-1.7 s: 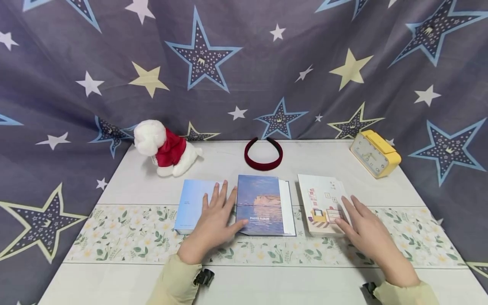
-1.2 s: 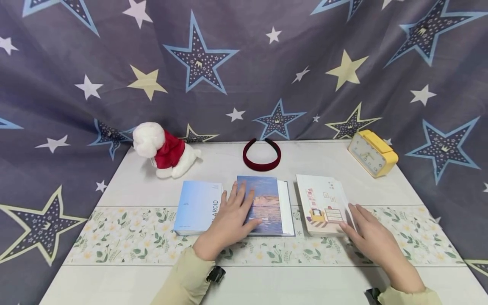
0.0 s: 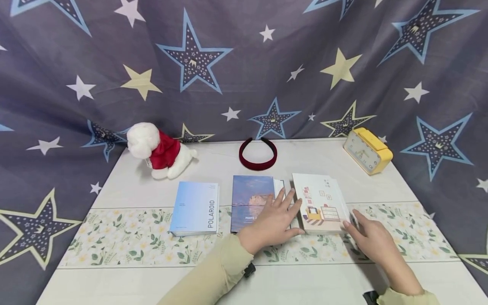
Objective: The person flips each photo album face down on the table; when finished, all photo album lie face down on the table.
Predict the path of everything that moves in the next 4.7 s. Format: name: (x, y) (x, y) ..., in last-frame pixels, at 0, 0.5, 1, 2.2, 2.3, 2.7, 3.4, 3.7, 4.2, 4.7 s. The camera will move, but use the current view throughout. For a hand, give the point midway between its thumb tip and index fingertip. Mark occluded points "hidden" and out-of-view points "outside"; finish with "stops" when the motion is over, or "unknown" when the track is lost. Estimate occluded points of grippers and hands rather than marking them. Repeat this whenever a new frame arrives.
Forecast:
left hand: (297, 214) (305, 216) stops
right hand: (343, 214) (339, 214) (341, 210) (348, 206) (348, 206) (349, 205) (351, 201) (353, 199) (348, 196) (336, 198)

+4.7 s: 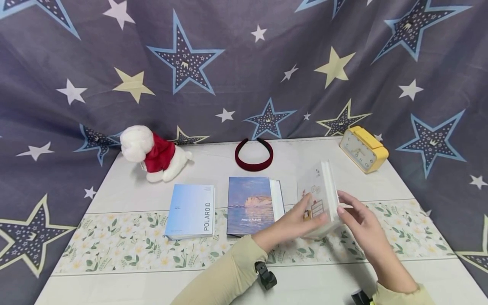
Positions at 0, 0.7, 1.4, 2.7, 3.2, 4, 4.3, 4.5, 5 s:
white illustrated photo album: (319, 199) (306, 199) (307, 200) (321, 202) stops
left hand: (315, 201) (306, 193) (305, 197) (308, 214) (303, 212) (303, 217) (298, 214) (288, 209) (262, 207)
right hand: (331, 199) (310, 209) (307, 213) (329, 215) (331, 215) (331, 217) (324, 213) (316, 212) (292, 212)

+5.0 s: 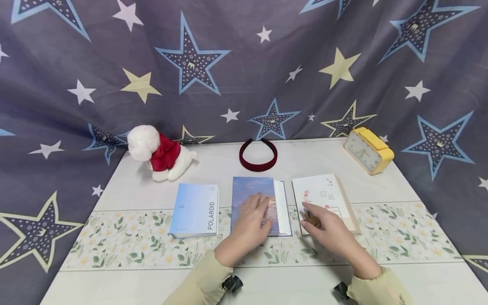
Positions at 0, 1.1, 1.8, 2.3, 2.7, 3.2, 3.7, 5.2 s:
left hand: (266, 207) (256, 215) (255, 213) (255, 210) (257, 207) (260, 202) (262, 196) (243, 197)
right hand: (296, 212) (283, 208) (280, 207) (287, 201) (278, 205) (274, 208) (268, 210) (260, 219)

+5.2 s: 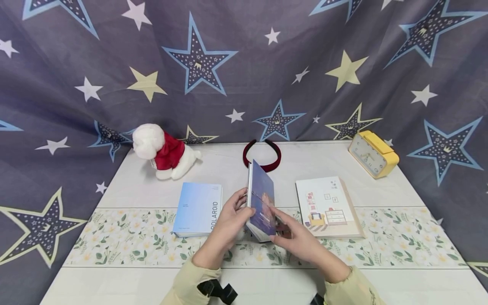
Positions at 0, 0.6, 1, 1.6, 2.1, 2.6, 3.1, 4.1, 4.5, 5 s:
left hand: (247, 198) (243, 199) (243, 200) (247, 208) (245, 210) (241, 212) (240, 215) (207, 201) (199, 210) (200, 214)
right hand: (264, 220) (271, 217) (276, 217) stops

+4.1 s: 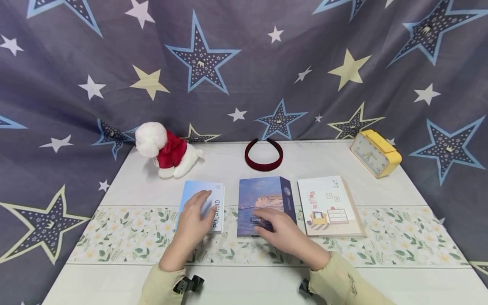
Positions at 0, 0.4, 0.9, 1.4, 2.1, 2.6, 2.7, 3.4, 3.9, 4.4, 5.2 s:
left hand: (209, 199) (202, 208) (203, 213) (203, 212) (200, 210) (201, 210) (201, 210) (201, 208) (200, 207) (207, 206) (208, 203)
right hand: (248, 219) (232, 221) (219, 222) (215, 223) (218, 219) (223, 216) (223, 216) (220, 215) (220, 214) (220, 214) (217, 211)

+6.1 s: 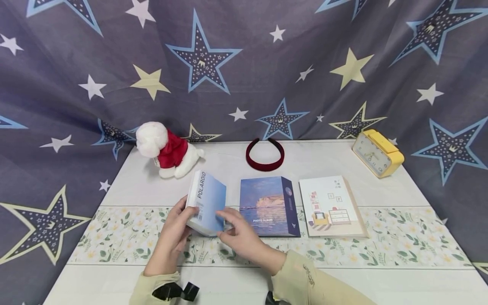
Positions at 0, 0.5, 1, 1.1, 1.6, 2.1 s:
left hand: (193, 200) (187, 200) (188, 205) (191, 207) (194, 211) (193, 212)

